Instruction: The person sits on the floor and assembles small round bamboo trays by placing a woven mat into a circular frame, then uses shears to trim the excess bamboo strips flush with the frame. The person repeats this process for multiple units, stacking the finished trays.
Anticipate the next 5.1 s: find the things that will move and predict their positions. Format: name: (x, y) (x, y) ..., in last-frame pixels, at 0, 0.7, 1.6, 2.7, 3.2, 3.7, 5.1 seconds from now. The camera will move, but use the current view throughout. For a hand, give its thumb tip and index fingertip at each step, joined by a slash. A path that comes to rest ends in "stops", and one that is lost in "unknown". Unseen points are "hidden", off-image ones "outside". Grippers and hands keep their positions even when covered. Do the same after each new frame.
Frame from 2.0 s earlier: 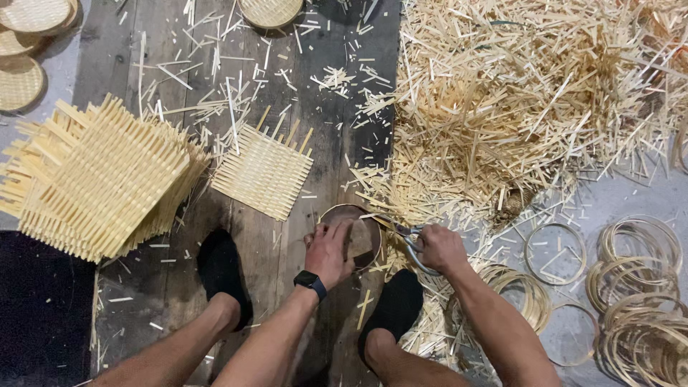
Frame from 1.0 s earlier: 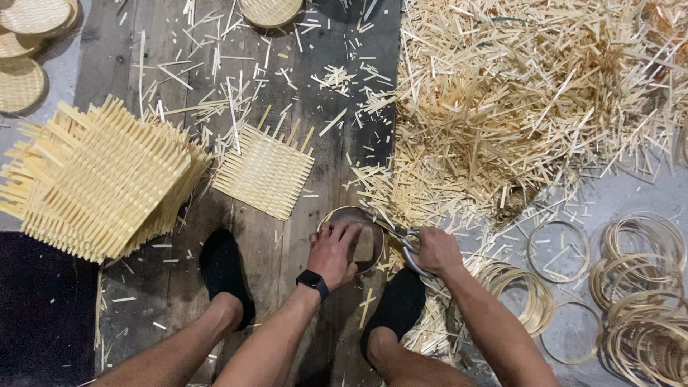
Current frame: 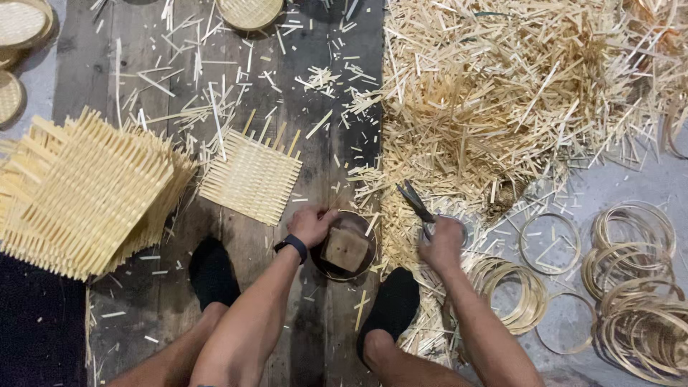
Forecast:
round wooden mold with block handle: (344, 247) (354, 251) (354, 248) (360, 247) (364, 240) (364, 240) (355, 231)
round woven bamboo tray: (344, 246) (354, 250) (353, 248) (346, 235) (354, 219) (356, 216) outside
left hand: (336, 213)/(327, 211) (332, 207)/(328, 212) (325, 243)/(318, 243) (341, 248)/(330, 243) (349, 217)/(347, 219) (351, 213)/(346, 222) (335, 216)/(336, 219)
right hand: (419, 241)/(432, 225) (394, 228)/(393, 232) (383, 247)/(383, 247) (361, 259)/(372, 232) (363, 236)/(366, 232) (366, 237)/(369, 235) (389, 226)/(375, 223)

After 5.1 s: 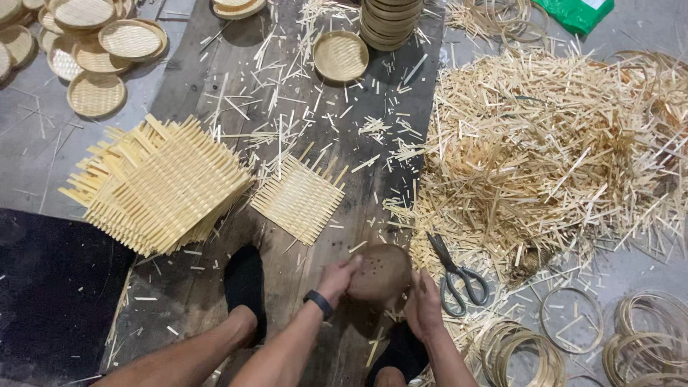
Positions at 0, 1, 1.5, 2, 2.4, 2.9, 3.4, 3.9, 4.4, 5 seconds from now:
woven bamboo mat: (299, 199) (304, 191) (367, 279) (369, 269) (368, 270) (400, 273) stops
thin bamboo ring: (572, 320) (572, 320) (572, 320) (572, 320) (572, 320) (572, 320) (595, 330) (618, 335) outside outside
left hand: (361, 258)/(359, 262) (309, 219)/(313, 208) (384, 304)/(383, 293) (334, 262)/(327, 261) (332, 262)/(324, 257) (347, 259)/(330, 243) outside (509, 378)/(509, 366) (419, 267)/(435, 263) (395, 232)/(416, 239)
right hand: (412, 275)/(398, 270) (410, 275)/(408, 273) (401, 279)/(404, 279) (403, 273)/(408, 271) (398, 273)/(405, 273) (441, 273)/(441, 271) (540, 331)/(546, 330) (563, 324)/(561, 323) (565, 331)/(561, 324) (505, 291)/(530, 265)

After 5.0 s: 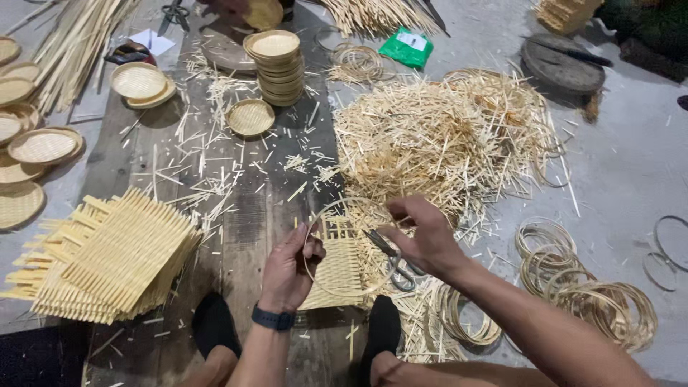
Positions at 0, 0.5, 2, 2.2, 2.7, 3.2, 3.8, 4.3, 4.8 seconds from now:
thin bamboo ring: (346, 247) (353, 293) (314, 257) (309, 266) (317, 258) (323, 265) (323, 268) stops
left hand: (299, 228)/(316, 228) (320, 220)/(342, 240) (275, 238)/(281, 251) (271, 238)/(273, 253) (283, 248)/(289, 253) (297, 273)/(292, 270) (296, 275)/(290, 277) (298, 280)/(291, 279) (296, 283)/(290, 283)
right hand: (380, 232)/(388, 210) (334, 257)/(337, 251) (348, 216)/(348, 234) (340, 232)/(356, 248) (351, 252)/(353, 247) (352, 262)/(356, 258) (352, 265)/(356, 261) (352, 268)/(357, 265) (352, 271)/(357, 267)

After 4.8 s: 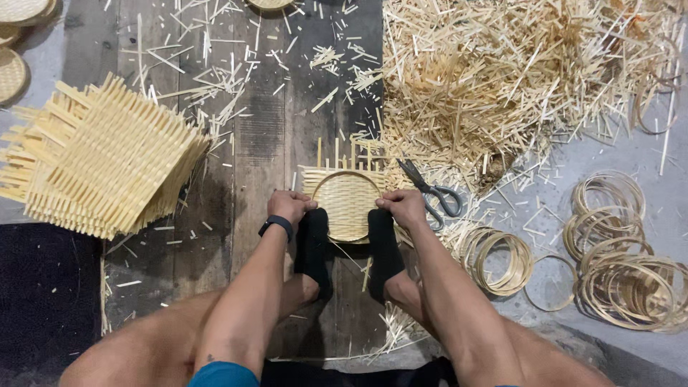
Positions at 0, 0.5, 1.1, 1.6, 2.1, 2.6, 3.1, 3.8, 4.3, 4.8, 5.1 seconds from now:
round wooden mold with block handle: hidden hidden hidden hidden hidden hidden hidden (344, 205) (329, 216) (336, 213) (338, 216)
woven bamboo mat: (347, 205) (356, 209) (354, 209) (353, 204) (349, 203) (345, 211) (344, 213) (346, 207) (333, 217) (336, 213) (338, 214)
left hand: (314, 204)/(307, 202) (352, 177)/(350, 171) (347, 174)/(343, 172) (347, 169)/(342, 171) (346, 166)/(341, 167) (323, 180)/(315, 176) (315, 191)/(308, 189) (334, 240)/(360, 224) (298, 224)/(296, 215) (281, 215)/(274, 209) (281, 213)/(274, 211)
right hand: (378, 201)/(384, 196) (351, 237)/(356, 245) (347, 239)/(341, 253) (372, 214)/(372, 218) (357, 170)/(359, 175) (328, 169)/(336, 178) (343, 161)/(344, 173) (460, 216)/(461, 214) (327, 245)/(325, 193) (335, 236)/(339, 187) (332, 244)/(338, 193)

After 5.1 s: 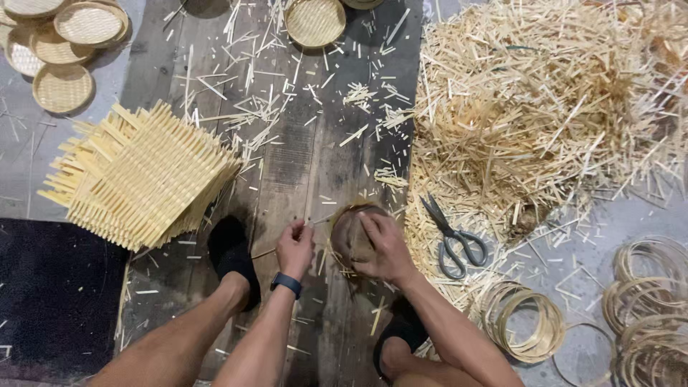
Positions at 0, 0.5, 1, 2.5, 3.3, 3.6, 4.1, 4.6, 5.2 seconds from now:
metal shears: (449, 233) (449, 233) (449, 233) (424, 237) (416, 225) (429, 235) (429, 233) (429, 231) (422, 231)
round wooden mold with block handle: (360, 238) (369, 237) (370, 244) (376, 231) (373, 229) (369, 231) (373, 233) (369, 231) (371, 239)
woven bamboo mat: (359, 236) (367, 237) (368, 244) (375, 228) (373, 228) (369, 230) (374, 232) (369, 231) (371, 239)
left hand: (308, 225)/(303, 223) (344, 223)/(334, 219) (351, 234)/(340, 233) (383, 253)/(374, 219) (395, 253)/(375, 214) (388, 254)/(379, 220) (377, 260)/(375, 214) (385, 249)/(366, 210) (373, 259)/(374, 217)
right hand: (351, 264)/(362, 215) (362, 264)/(375, 218) (364, 270)/(373, 226) (428, 252)/(442, 252) (421, 241)/(435, 228) (434, 244)/(448, 240) (433, 243)/(450, 238) (430, 246)/(451, 239) (422, 247)/(442, 239)

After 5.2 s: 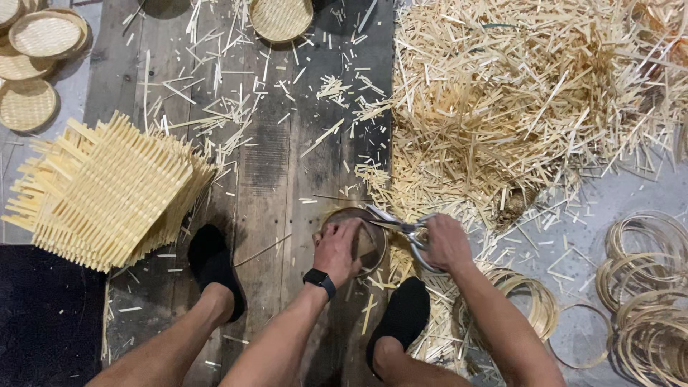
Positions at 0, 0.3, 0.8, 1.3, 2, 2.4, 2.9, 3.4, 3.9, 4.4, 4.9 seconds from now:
metal shears: (406, 228) (410, 226) (407, 229) (418, 226) (446, 215) (462, 210) stops
round wooden mold with block handle: (354, 240) (351, 238) (351, 238) (353, 240) (362, 243) (363, 254) (364, 255) (368, 243) (368, 230) (368, 227) (371, 225)
woven bamboo mat: (354, 240) (351, 238) (351, 238) (353, 240) (362, 243) (363, 254) (364, 255) (368, 243) (367, 232) (368, 228) (371, 226)
left hand: (357, 260)/(355, 218) (367, 261)/(351, 219) (368, 262)/(350, 218) (359, 267)/(364, 223) (370, 271)/(364, 220) (348, 228)/(343, 225) (350, 228)/(345, 224) (343, 238)/(339, 241) (340, 237)/(341, 248) (359, 244)/(351, 252) unknown
right hand: (408, 243)/(429, 233) (415, 241)/(433, 237) (411, 241)/(432, 235) (421, 240)/(438, 241) (446, 236)/(461, 233) (389, 239)/(393, 235) (390, 238)/(393, 240) (398, 245)/(397, 246) (398, 246)/(395, 247) (392, 245)/(390, 248) (393, 239)/(400, 234)

